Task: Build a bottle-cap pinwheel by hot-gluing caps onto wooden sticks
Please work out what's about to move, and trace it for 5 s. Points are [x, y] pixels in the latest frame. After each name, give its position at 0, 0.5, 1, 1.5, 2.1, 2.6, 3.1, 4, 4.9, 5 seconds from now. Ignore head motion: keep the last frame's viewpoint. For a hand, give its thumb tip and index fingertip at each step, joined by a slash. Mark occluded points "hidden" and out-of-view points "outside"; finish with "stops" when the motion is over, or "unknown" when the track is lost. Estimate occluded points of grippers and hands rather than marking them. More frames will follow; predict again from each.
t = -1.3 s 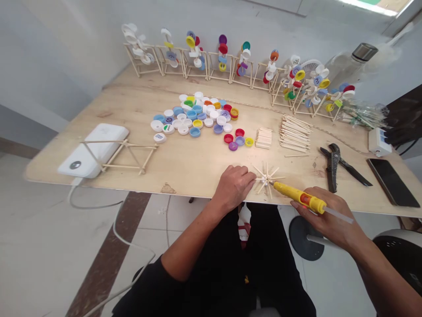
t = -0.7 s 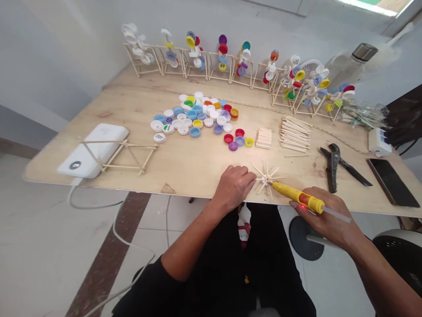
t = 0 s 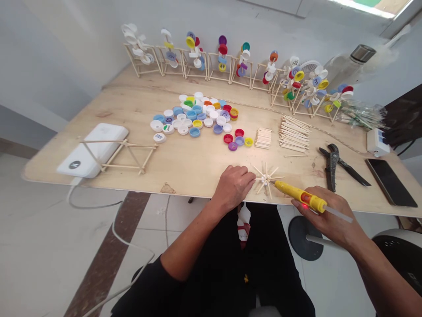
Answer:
yellow hot glue gun: [301, 195] [297, 197] [338, 190] [356, 189] [339, 175] [341, 178] stops
white bottle cap with center hole: hidden hidden hidden hidden hidden [250, 193] [261, 212] [286, 183] [270, 178] [270, 178]
left hand: [254, 180]/[253, 182] [255, 180]/[253, 182] [254, 181]/[253, 183] [254, 182]/[254, 183] [256, 180]/[256, 178] [253, 180]/[259, 174] [260, 195]/[270, 187] [256, 184]/[259, 181] stops
right hand: [296, 203]/[303, 206] [292, 204]/[298, 206] [317, 196]/[318, 193] [345, 194]/[346, 186] [341, 185]/[340, 174] [343, 202]/[344, 188] [263, 216]/[258, 205] [288, 189]/[286, 178] [272, 182]/[268, 177] [271, 182]/[268, 177]

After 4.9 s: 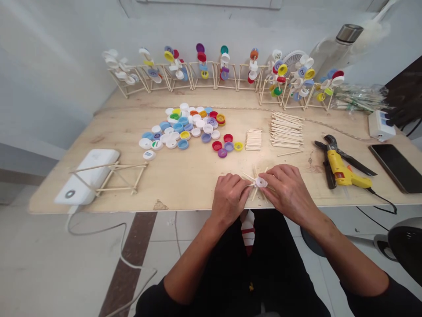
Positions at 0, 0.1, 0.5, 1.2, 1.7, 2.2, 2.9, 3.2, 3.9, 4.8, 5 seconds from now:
wooden stick spoke wheel: [257, 184] [257, 184] [256, 184] [256, 184] [257, 184] [256, 184] [257, 184] [257, 184] [270, 198] [272, 265] [268, 265]
white bottle cap with center hole: [261, 182] [261, 182] [260, 182] [259, 182] [259, 182] [259, 182] [260, 183] [260, 183] [276, 199] [297, 299] [290, 295]
left hand: [249, 188]/[252, 187] [250, 188]/[251, 188] [249, 188]/[252, 188] [249, 187]/[250, 188] [249, 186]/[250, 188] [249, 187]/[250, 188] [249, 187]/[250, 188] [250, 187]/[251, 189] [238, 201]/[242, 192] [264, 268]/[261, 232] [260, 263]/[258, 233]
right hand: [263, 186]/[259, 181] [263, 186]/[260, 182] [261, 185]/[259, 183] [258, 185]/[260, 182] [258, 185]/[261, 183] [257, 185]/[261, 183] [258, 185]/[262, 183] [258, 185]/[261, 182] [278, 208]/[276, 194] [299, 304]/[292, 286] [293, 300]/[283, 281]

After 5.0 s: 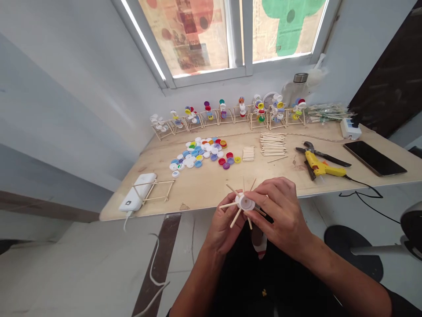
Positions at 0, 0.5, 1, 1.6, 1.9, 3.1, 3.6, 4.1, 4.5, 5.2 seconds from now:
wooden stick spoke wheel: [242, 202] [237, 202] [237, 204] [241, 200] [241, 200] [231, 193] [231, 194] [234, 197] [236, 198] [238, 199]
white bottle cap with center hole: [247, 203] [241, 203] [240, 203] [244, 199] [243, 198] [231, 194] [233, 193] [237, 197] [240, 199] [242, 199]
thin wooden axle skewer: [278, 159] [278, 159] [278, 159] [278, 159] [278, 159] [276, 160] [281, 158] [253, 196] [254, 198] [255, 200]
left hand: [240, 204]/[240, 194] [235, 203]/[234, 196] [237, 201]/[237, 195] [237, 198]/[239, 196] [238, 196]/[241, 195] [224, 195]/[226, 188] [224, 195]/[226, 190] [230, 199]/[231, 192] [232, 201]/[234, 192] [236, 203]/[236, 193]
right hand: [250, 207]/[243, 197] [245, 207]/[240, 200] [243, 209]/[238, 201] [248, 202]/[242, 196] [246, 201]/[241, 196] [281, 160]/[280, 161] [279, 158]/[279, 160] [261, 194]/[261, 199] [258, 197]/[258, 202] [256, 198]/[256, 203]

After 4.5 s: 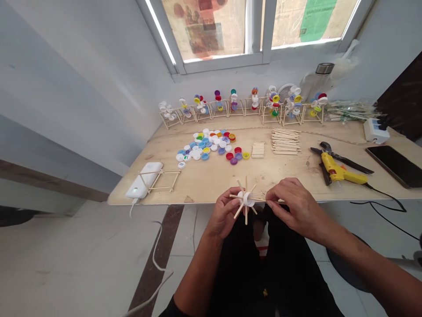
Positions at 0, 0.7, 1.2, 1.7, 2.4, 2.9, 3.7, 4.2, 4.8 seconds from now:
wooden stick spoke wheel: [245, 199] [248, 200] [251, 204] [250, 202] [252, 210] [252, 208] [251, 204] [259, 205] [259, 207]
white bottle cap with center hole: [249, 200] [252, 201] [256, 204] [254, 202] [256, 210] [256, 208] [256, 204] [262, 205] [262, 207]
thin wooden axle skewer: [264, 200] [263, 202] [261, 204] [263, 202] [262, 210] [259, 210] [255, 204] [264, 205] [264, 206]
left hand: [241, 201]/[243, 192] [245, 204]/[246, 193] [248, 209]/[250, 196] [246, 207]/[249, 196] [248, 218]/[253, 201] [248, 216]/[251, 203] [250, 209]/[251, 197] [256, 212]/[257, 199] [256, 214]/[257, 200]
right hand: [270, 201]/[270, 206] [267, 201]/[267, 207] [262, 201]/[265, 210] [270, 202]/[276, 212] [273, 212]/[270, 216] [271, 214]/[269, 219] [267, 209]/[266, 209] [264, 211]/[264, 204] [264, 213]/[263, 206]

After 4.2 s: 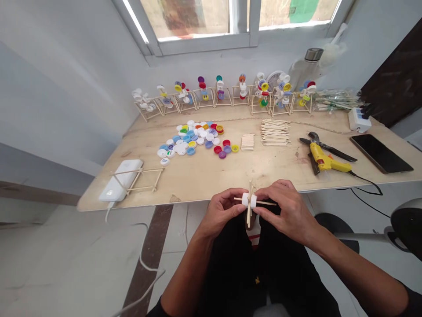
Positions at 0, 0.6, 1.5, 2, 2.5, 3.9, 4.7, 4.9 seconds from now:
wooden stick spoke wheel: [249, 202] [249, 204] [239, 200] [245, 207] [246, 207] [244, 200] stops
white bottle cap with center hole: [253, 202] [253, 204] [244, 201] [250, 208] [252, 209] [248, 201] stops
thin wooden axle skewer: [255, 202] [255, 204] [247, 200] [252, 209] [254, 210] [251, 201] stops
left hand: [246, 209]/[248, 195] [247, 211]/[247, 197] [238, 205]/[240, 196] [243, 210]/[243, 203] [246, 212]/[245, 206] [241, 205]/[241, 194] stops
right hand: [256, 208]/[255, 201] [255, 210]/[254, 203] [254, 214]/[252, 197] [253, 215]/[250, 205] stops

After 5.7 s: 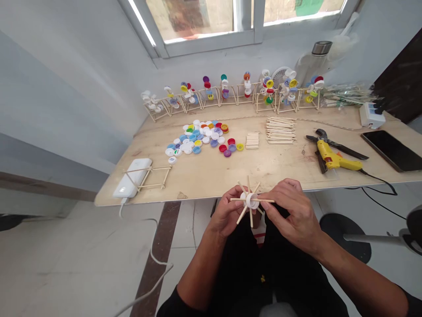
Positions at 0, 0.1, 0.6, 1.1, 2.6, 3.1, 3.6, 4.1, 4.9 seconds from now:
left hand: [245, 203]/[248, 194] [244, 202]/[246, 193] [243, 201]/[245, 192] [244, 202]/[248, 192] [253, 213]/[255, 200] [252, 203]/[252, 193] [252, 200]/[253, 193] [247, 196]/[250, 193] [247, 201]/[250, 196]
right hand: [264, 204]/[253, 200] [265, 203]/[254, 200] [274, 201]/[265, 203] [273, 200]/[266, 204] [269, 200]/[271, 219] [271, 198]/[266, 191] [262, 204]/[260, 192] [258, 205]/[256, 192] [257, 209]/[253, 198]

